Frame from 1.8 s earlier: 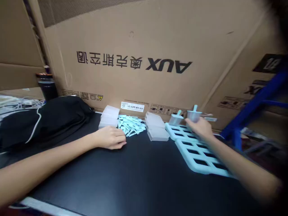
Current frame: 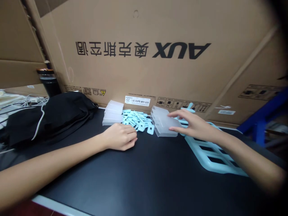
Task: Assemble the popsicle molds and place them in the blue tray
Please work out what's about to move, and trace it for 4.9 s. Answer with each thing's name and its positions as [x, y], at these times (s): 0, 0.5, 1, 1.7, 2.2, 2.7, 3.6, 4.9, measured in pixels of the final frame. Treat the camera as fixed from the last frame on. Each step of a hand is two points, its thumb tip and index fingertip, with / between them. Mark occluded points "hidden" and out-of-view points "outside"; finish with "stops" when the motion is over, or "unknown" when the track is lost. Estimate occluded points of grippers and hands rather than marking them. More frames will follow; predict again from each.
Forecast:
translucent popsicle mold: [184, 115] [184, 115] [185, 115] [187, 113] [195, 106] [159, 96] [141, 103] [116, 107]
left hand: [137, 139]/[133, 139] [154, 154]/[151, 154] [153, 157]/[153, 158] stops
right hand: [171, 128]/[168, 117] [185, 115]/[185, 111] [177, 117]/[187, 119] [178, 114]/[188, 120] [185, 110]/[190, 110] [160, 104]/[161, 93] [135, 110]/[144, 100] [125, 110]/[126, 104]

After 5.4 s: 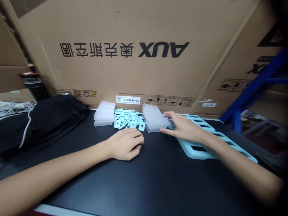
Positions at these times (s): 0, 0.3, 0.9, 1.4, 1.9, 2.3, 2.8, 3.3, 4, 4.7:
blue popsicle tray: [215, 146] [215, 146] [215, 146] [222, 150] [213, 147] [210, 147] [213, 147] [209, 142] stops
right hand: [162, 130]/[163, 116] [161, 133]/[162, 116] [160, 131]/[164, 113] [195, 133]/[187, 120] [195, 135]/[190, 127] [197, 132]/[190, 127] [203, 132]/[188, 127] [203, 131]/[188, 126] [199, 123]/[192, 122] [198, 116]/[193, 117]

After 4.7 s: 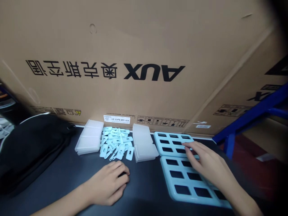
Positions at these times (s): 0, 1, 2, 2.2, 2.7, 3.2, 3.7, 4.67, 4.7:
stack of translucent molds: [90, 137] [94, 137] [98, 140] [100, 142] [103, 142] [99, 144] [93, 146] stops
stack of translucent molds: [144, 143] [140, 143] [123, 141] [120, 140] [126, 141] [125, 145] [129, 147] [135, 148] [135, 148]
translucent popsicle mold: hidden hidden hidden hidden hidden [124, 198] [124, 198] [126, 173] [127, 173]
left hand: [123, 185]/[126, 185] [91, 159]/[87, 128] [91, 157]/[85, 128] [94, 157]/[90, 129] [99, 157]/[97, 134] [94, 165]/[103, 146] [99, 204]/[116, 181] [124, 202]/[130, 196] [124, 202]/[130, 196]
right hand: [186, 149]/[182, 146] [138, 162]/[145, 133] [114, 154]/[121, 132] [110, 150]/[120, 129] [133, 143]/[146, 127] [141, 162]/[146, 134] [141, 141]/[138, 133] [151, 139]/[152, 133] [150, 140]/[152, 134]

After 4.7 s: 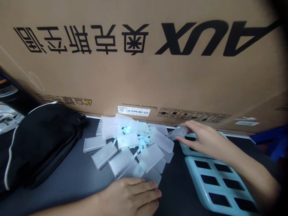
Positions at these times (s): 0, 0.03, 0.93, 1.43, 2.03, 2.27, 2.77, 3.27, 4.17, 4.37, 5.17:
translucent popsicle mold: [152, 177] [152, 177] [152, 175] [160, 186] [168, 200] outside outside outside hidden hidden outside
blue mold lid: hidden hidden hidden hidden hidden hidden hidden [146, 176] [146, 176] [146, 176] [153, 179]
translucent popsicle mold: [151, 157] [151, 157] [151, 157] [151, 157] [151, 157] [156, 156] [182, 139] [177, 134] stops
translucent popsicle mold: hidden hidden hidden hidden hidden hidden [160, 158] [155, 159] [178, 152] [180, 163] [168, 160]
left hand: [153, 211]/[159, 203] [153, 211]/[159, 203] [148, 199]/[149, 191] [153, 212]/[153, 200] outside/[166, 214] outside outside outside unknown
right hand: [178, 137]/[179, 129] [177, 138]/[178, 130] [172, 136]/[170, 133] [174, 135]/[168, 133] [184, 172]/[171, 156] [165, 176]/[153, 153] [179, 149]/[186, 138] [161, 177]/[157, 162] [185, 158]/[188, 147] [186, 172]/[185, 160] [159, 183]/[159, 181]

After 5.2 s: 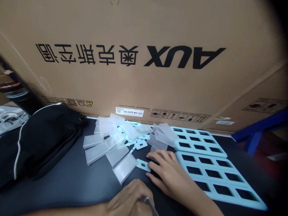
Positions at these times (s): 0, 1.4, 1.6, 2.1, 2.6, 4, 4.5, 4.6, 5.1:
translucent popsicle mold: [146, 207] [146, 215] [142, 213] outside outside hidden hidden hidden [197, 145]
blue mold lid: [144, 165] outside outside outside outside [159, 185] [182, 169] [186, 165] [213, 147]
blue popsicle stick: hidden hidden hidden hidden [142, 152] hidden hidden hidden [226, 149]
left hand: outside outside/[157, 211] outside/[147, 205] outside outside/[150, 212] [164, 201]/[163, 188] unknown
right hand: [150, 172]/[150, 170] outside/[151, 192] outside/[152, 194] [137, 159]/[131, 156] [137, 153]/[134, 153] unknown

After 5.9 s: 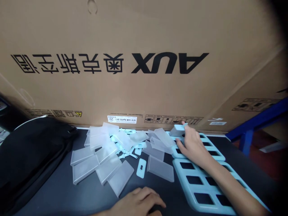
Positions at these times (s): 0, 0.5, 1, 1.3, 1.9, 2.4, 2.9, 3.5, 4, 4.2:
translucent popsicle mold: [164, 138] [164, 138] [163, 137] [169, 139] [176, 187] [163, 203] [157, 207] [160, 209] [155, 204] outside
blue mold lid: [141, 168] [141, 168] [141, 168] [141, 168] [147, 196] [150, 211] [149, 211] hidden hidden hidden
left hand: outside/[164, 206] outside outside outside/[155, 209] outside/[153, 199] outside/[149, 197] outside/[148, 202] outside outside/[171, 215] outside
right hand: [177, 136]/[180, 123] [174, 136]/[182, 123] [163, 140]/[170, 139] [169, 141]/[170, 137] [184, 196]/[173, 173] outside/[158, 189] outside/[145, 193] outside/[155, 203] outside/[153, 206] [166, 210]/[156, 205]

